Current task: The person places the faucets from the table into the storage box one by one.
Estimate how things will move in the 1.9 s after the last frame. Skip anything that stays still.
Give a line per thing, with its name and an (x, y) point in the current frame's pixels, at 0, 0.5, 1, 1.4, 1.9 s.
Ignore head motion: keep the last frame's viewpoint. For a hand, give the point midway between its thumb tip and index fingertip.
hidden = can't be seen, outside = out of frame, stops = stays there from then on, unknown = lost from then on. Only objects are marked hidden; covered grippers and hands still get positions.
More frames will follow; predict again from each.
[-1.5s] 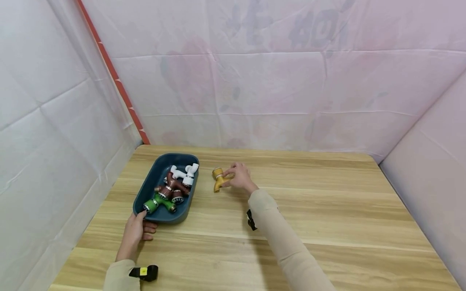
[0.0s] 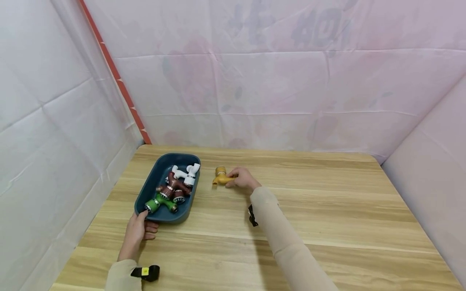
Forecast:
yellow plastic faucet: (222, 178) (221, 176) (221, 174) (223, 170) (224, 166)
right hand: (233, 183) (231, 181) (231, 180) (233, 175) (234, 170)

